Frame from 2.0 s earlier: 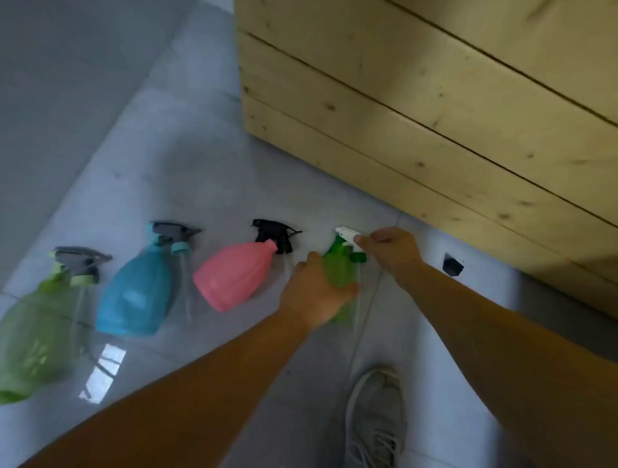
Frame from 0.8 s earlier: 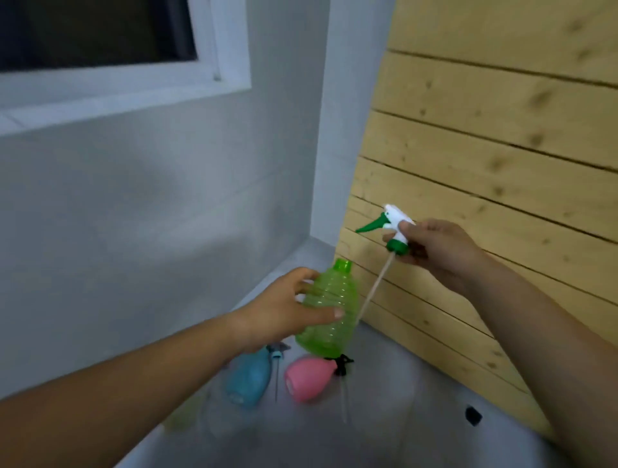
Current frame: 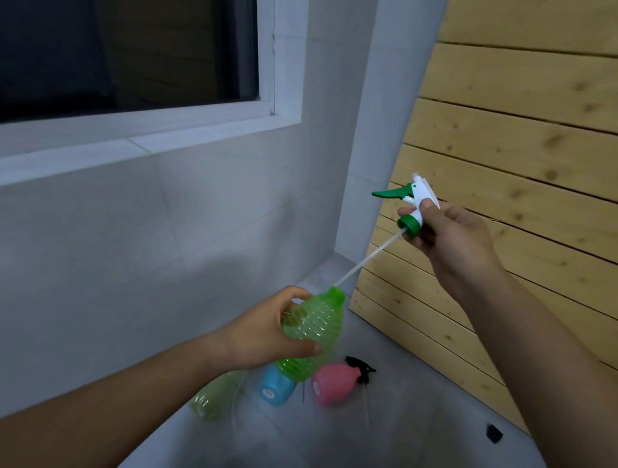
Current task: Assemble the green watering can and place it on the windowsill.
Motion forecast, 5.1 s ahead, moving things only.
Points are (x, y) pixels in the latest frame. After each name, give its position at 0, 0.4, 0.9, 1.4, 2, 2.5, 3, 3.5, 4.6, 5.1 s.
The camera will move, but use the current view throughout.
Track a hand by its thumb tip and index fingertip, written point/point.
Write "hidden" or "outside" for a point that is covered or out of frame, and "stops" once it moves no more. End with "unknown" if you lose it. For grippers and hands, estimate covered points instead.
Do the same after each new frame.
green ribbed bottle: (312, 334) (326, 332) (320, 330) (321, 330) (321, 335) (323, 330) (324, 315) (322, 295) (254, 94) (245, 101)
white and green spray head: (418, 200) (386, 228) (351, 255) (354, 251) (357, 257) (358, 253) (354, 237) (345, 210) (243, 15) (231, 34)
left hand: (321, 352)/(317, 306) (335, 347)/(329, 303) (325, 338)/(328, 307) (329, 330)/(338, 304) (328, 335)/(339, 311) (331, 333)/(340, 305) (335, 318)/(335, 288) (335, 298)/(325, 277) (252, 85)/(245, 85) (243, 94)/(235, 95)
right hand: (427, 200)/(414, 201) (389, 231)/(383, 234) (346, 279)/(340, 259) (340, 269)/(341, 260) (333, 276)/(340, 272) (344, 279)/(341, 265) (343, 270)/(340, 262) (341, 238)/(331, 236) (253, 88)/(264, 76) (245, 99)/(250, 86)

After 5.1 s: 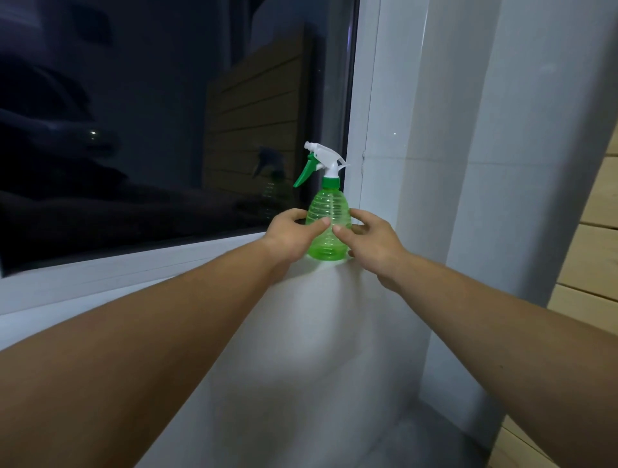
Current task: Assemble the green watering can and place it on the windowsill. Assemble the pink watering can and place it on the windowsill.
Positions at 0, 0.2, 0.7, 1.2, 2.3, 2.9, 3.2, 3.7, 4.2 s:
left hand: (330, 221)/(320, 221) (327, 220)/(322, 221) (324, 215)/(289, 210) (441, 435)/(418, 414) outside outside outside outside unknown
right hand: (334, 228)/(339, 212) (331, 228)/(337, 212) (343, 236)/(368, 210) outside/(462, 462) outside outside outside outside outside

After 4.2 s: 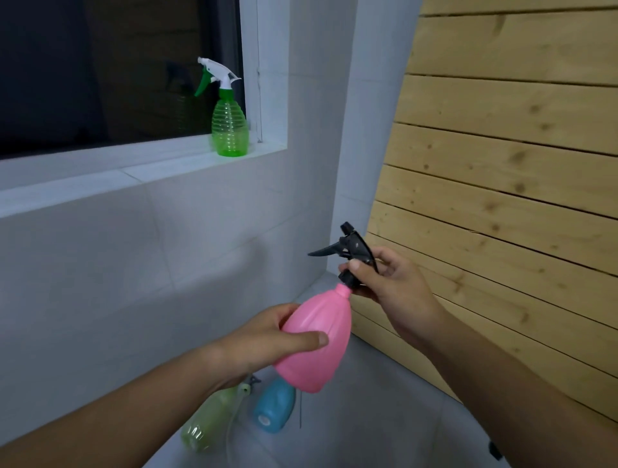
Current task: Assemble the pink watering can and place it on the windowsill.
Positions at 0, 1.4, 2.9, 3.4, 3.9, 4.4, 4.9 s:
pink bottle: (315, 340) (324, 342) (330, 347) (329, 343) (329, 342) (327, 344) (322, 338)
black spray head: (354, 251) (345, 262) (338, 261) (341, 259) (341, 257) (332, 253) (334, 252)
left hand: (324, 344)/(321, 316) (348, 350)/(324, 308) (331, 337)/(329, 326) (350, 329)/(331, 319) (344, 320)/(337, 313) (341, 325)/(334, 307) (347, 321)/(323, 309)
right hand: (353, 265)/(350, 255) (337, 287)/(334, 282) (334, 284)/(333, 282) (337, 282)/(335, 280) (342, 279)/(334, 280) (338, 278)/(326, 276) (335, 277)/(326, 278)

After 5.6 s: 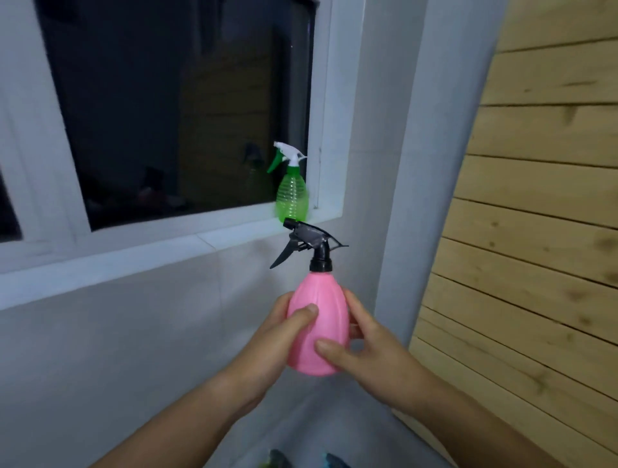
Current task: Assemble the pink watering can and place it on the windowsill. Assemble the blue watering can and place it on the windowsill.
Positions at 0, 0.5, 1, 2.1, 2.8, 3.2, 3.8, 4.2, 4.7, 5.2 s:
pink bottle: (318, 324) (252, 198) (250, 205) (255, 207) stops
black spray head: (313, 239) (249, 138) (245, 152) (250, 157) stops
blue bottle: outside outside outside outside outside outside outside (321, 447) (337, 425) (356, 438)
grey and blue spray head: (335, 461) (335, 461) (335, 461) (335, 461) (335, 461) (334, 462) outside (369, 407) (465, 306) (430, 329)
left hand: (315, 309)/(315, 294) (249, 193)/(247, 186) (249, 199)/(242, 191) (304, 280)/(292, 274) outside/(301, 460) outside outside (334, 458)/(322, 423) (346, 448)/(342, 386) (367, 463)/(364, 396)
right hand: (313, 343)/(332, 281) (253, 209)/(268, 178) (249, 212)/(266, 186) (328, 303)/(330, 299) (349, 459)/(357, 462) (333, 461)/outside outside (364, 405)/(364, 415) (463, 311)/(455, 310) (430, 338)/(423, 333)

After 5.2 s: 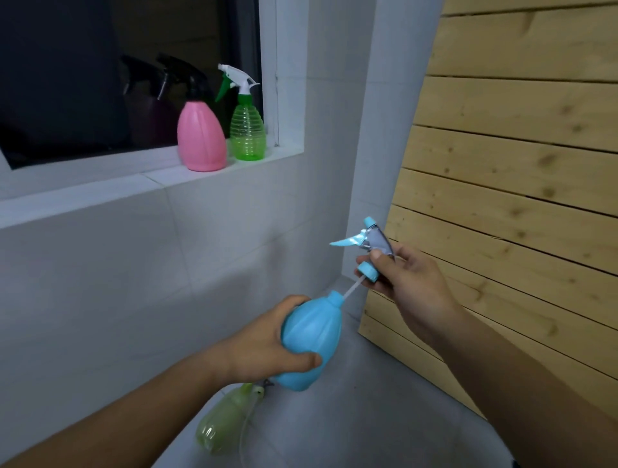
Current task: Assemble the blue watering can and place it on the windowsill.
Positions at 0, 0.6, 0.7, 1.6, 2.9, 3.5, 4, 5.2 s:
blue bottle: (309, 342) (310, 341) (310, 342) (312, 345) (327, 343) (326, 340) (323, 341) (327, 348)
grey and blue spray head: (375, 242) (348, 260) (349, 259) (342, 265) (345, 258) (344, 251) (342, 248) (333, 261)
left hand: (318, 359)/(317, 308) (320, 352)/(320, 305) (321, 353)/(319, 307) (327, 354)/(320, 314) (339, 331)/(334, 325) (334, 326)/(342, 313) (328, 325)/(334, 307) (341, 328)/(332, 325)
right hand: (375, 251)/(370, 248) (347, 268)/(342, 262) (348, 269)/(343, 262) (338, 286)/(337, 268) (342, 274)/(339, 259) (345, 266)/(338, 253) (346, 267)/(336, 250) (337, 277)/(331, 266)

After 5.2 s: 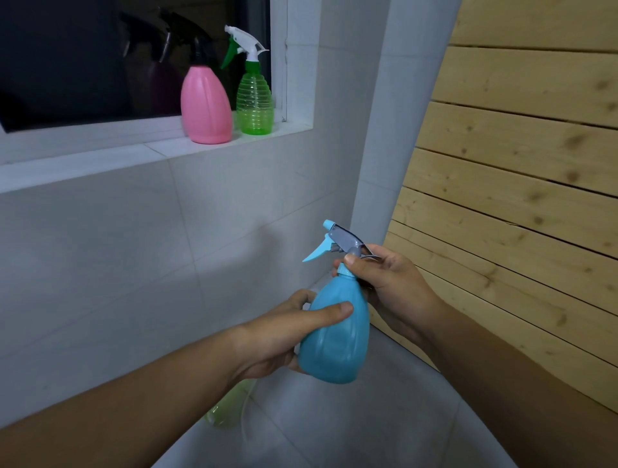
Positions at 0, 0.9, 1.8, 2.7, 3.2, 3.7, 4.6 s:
blue bottle: (335, 329) (337, 328) (332, 328) (337, 330) (331, 325) (323, 322) (255, 224)
grey and blue spray head: (344, 240) (341, 239) (342, 241) (341, 242) (344, 233) (343, 236) (245, 128)
left hand: (351, 309)/(339, 306) (347, 313)/(348, 315) (360, 320)/(342, 308) (347, 321)/(352, 321) (344, 310)/(350, 302) (348, 314)/(329, 295) (245, 209)/(251, 203)
right hand: (347, 257)/(341, 245) (344, 255)/(339, 245) (345, 257)/(340, 249) (346, 257)/(339, 252) (350, 252)/(338, 247) (346, 256)/(337, 251) (269, 218)/(265, 187)

